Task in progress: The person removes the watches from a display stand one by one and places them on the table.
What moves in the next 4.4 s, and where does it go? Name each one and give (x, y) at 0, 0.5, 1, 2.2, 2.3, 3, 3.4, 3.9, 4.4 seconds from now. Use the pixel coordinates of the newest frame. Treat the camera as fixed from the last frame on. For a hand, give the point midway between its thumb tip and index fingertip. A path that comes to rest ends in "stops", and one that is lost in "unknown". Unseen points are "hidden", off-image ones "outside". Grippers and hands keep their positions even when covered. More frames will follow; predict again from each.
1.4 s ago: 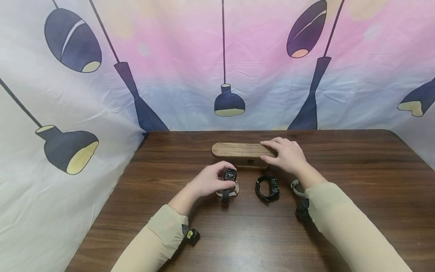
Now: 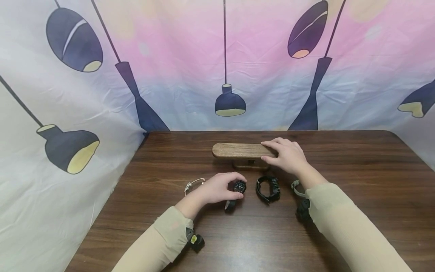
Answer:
black round-faced wristwatch: (237, 192) (241, 196) (241, 199) (240, 206) (240, 206) (240, 206) stops
left hand: (239, 189) (244, 193) (245, 198) (245, 208) (245, 209) (245, 209) (245, 208) (245, 207) (246, 202)

